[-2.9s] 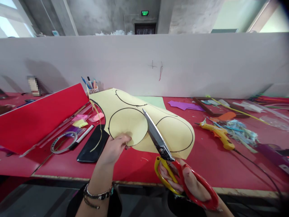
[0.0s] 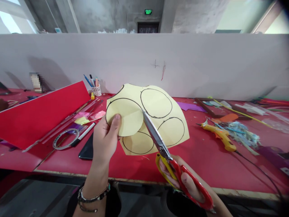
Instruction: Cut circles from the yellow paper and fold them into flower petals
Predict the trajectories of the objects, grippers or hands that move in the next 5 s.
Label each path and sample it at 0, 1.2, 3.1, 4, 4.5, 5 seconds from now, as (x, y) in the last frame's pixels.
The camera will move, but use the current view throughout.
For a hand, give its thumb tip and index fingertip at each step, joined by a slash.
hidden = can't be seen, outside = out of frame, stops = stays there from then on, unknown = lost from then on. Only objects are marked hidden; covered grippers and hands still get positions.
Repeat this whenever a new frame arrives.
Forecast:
yellow paper sheet with drawn circles: (153, 121) (155, 125) (156, 124) (163, 126) (164, 127) (165, 128)
left hand: (119, 115)/(121, 113) (123, 116)/(124, 118) (136, 121)/(135, 137) (135, 123)/(132, 137) (135, 124)/(130, 142) (134, 124)/(132, 141)
right hand: (182, 176)/(167, 172) (177, 166)/(169, 173) (171, 162)/(168, 175) (179, 169)/(165, 172) (175, 165)/(169, 173) (175, 167)/(168, 173)

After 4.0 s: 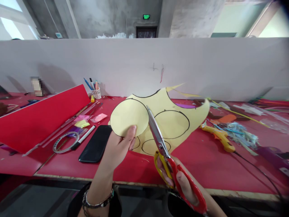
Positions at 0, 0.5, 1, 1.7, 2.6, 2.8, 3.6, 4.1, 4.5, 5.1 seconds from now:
yellow paper sheet with drawn circles: (162, 128) (163, 129) (163, 130) (164, 133) (155, 139) (154, 140) (152, 140) (149, 142) stops
left hand: (135, 125)/(131, 140) (134, 127)/(130, 145) (134, 126)/(131, 143) (136, 129)/(137, 137) (128, 126)/(121, 145) (129, 127)/(122, 147) (125, 124)/(123, 142) (124, 121)/(121, 136) (125, 122)/(121, 137) (123, 121)/(123, 134)
right hand: (178, 171)/(165, 174) (175, 166)/(169, 175) (175, 168)/(168, 175) (174, 165)/(170, 175) (176, 171)/(166, 173) (173, 166)/(163, 170) (173, 163)/(169, 175) (177, 174)/(162, 171) (176, 169)/(166, 173) (173, 167)/(165, 174)

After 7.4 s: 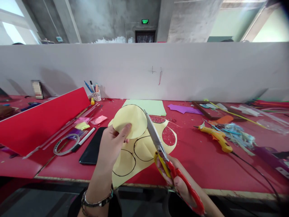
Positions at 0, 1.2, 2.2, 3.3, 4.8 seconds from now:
yellow paper sheet with drawn circles: (139, 151) (137, 153) (136, 160) stops
left hand: (131, 125)/(129, 129) (130, 125)/(129, 131) (126, 123)/(122, 135) (125, 120)/(125, 128) (126, 120)/(125, 128)

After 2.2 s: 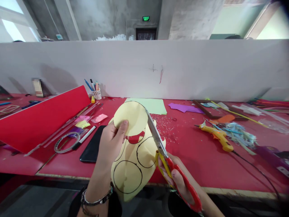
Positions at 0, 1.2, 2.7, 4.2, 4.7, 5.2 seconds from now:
left hand: (127, 121)/(123, 134) (126, 118)/(126, 127) (127, 118)/(125, 127) (131, 118)/(128, 121) (130, 118)/(129, 120) (126, 115)/(127, 114)
right hand: (170, 170)/(165, 171) (170, 163)/(169, 170) (174, 166)/(171, 173) (175, 177)/(161, 172) (172, 167)/(170, 176) (170, 165)/(167, 175)

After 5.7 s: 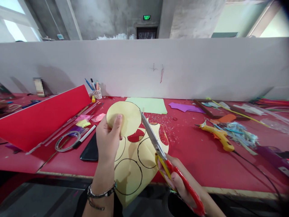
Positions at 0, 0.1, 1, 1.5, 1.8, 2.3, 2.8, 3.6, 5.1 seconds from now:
yellow paper circle: (124, 119) (124, 119) (129, 120) (127, 123) (126, 124) (126, 125) (127, 126) (131, 119) (131, 118)
left hand: (121, 114)/(120, 119) (122, 114)/(121, 120) (127, 115)/(126, 119) (126, 118)/(124, 120) (124, 120)/(123, 121) (125, 119)/(124, 123) (126, 121)/(124, 125) (127, 118)/(129, 117) (128, 117)/(128, 120)
right hand: (171, 173)/(167, 175) (172, 176)/(165, 176) (172, 168)/(166, 176) (174, 178)/(164, 173) (173, 175)/(166, 175) (172, 170)/(168, 176) (175, 179)/(162, 171) (173, 166)/(171, 173) (171, 164)/(168, 172)

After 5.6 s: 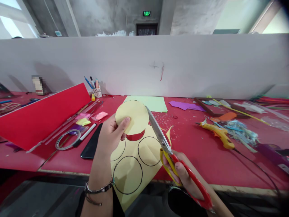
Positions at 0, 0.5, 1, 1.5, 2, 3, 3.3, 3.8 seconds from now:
left hand: (129, 118)/(127, 123) (128, 112)/(127, 112) (130, 113)/(128, 110) (131, 113)/(129, 119) (132, 116)/(128, 123) (134, 118)/(132, 123) (135, 119)/(134, 123) (135, 118)/(132, 126)
right hand: (175, 161)/(169, 169) (171, 155)/(169, 168) (174, 161)/(173, 169) (176, 166)/(168, 168) (175, 165)/(169, 166) (172, 165)/(167, 163) (171, 160)/(170, 166) (166, 157)/(172, 165)

